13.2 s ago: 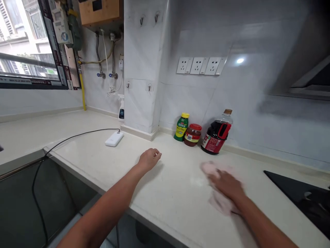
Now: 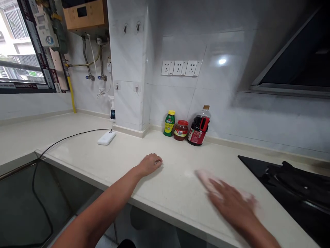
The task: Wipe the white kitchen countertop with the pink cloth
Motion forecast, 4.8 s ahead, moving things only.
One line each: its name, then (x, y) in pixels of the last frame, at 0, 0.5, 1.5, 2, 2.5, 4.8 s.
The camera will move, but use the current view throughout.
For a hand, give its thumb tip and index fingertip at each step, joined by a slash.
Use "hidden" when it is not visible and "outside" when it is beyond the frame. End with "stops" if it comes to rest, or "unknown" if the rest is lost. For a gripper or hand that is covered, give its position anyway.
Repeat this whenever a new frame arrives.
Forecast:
pink cloth: (222, 210) (241, 215) outside (296, 246) (282, 228) (259, 183)
left hand: (160, 163)/(162, 163) (145, 177)/(147, 173) (145, 173)/(143, 171) (144, 174)/(142, 170) (144, 175)/(142, 171) (139, 176)/(139, 175)

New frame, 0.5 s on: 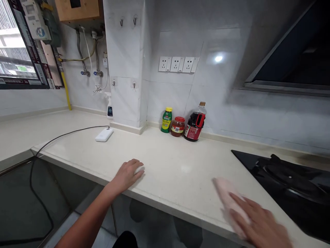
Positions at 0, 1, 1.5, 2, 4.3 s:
pink cloth: (232, 203) (293, 247) (279, 228) (268, 213) (249, 175)
left hand: (143, 171)/(146, 167) (143, 168)/(141, 166) (142, 169)/(140, 166) (143, 170)/(140, 166) (138, 171)/(137, 170)
right hand: (236, 211)/(229, 198) outside/(287, 238) unknown

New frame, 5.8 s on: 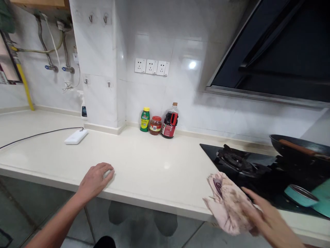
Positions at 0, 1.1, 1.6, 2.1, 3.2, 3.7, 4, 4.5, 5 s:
pink cloth: (229, 204) hidden hidden (155, 153) (205, 188) (199, 173) (172, 156) (123, 182) (198, 172)
left hand: (112, 172)/(113, 171) (115, 179)/(118, 171) (115, 177)/(117, 174) (115, 176)/(115, 174) (113, 173)/(112, 171) (113, 173)/(112, 170) (113, 169)/(111, 163) (107, 167)/(108, 161) (108, 167)/(109, 167)

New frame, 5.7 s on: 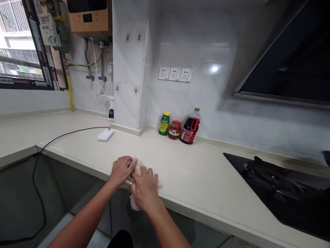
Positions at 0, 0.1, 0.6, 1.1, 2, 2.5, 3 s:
pink cloth: (139, 180) (139, 180) (181, 195) (232, 214) (147, 185) hidden hidden

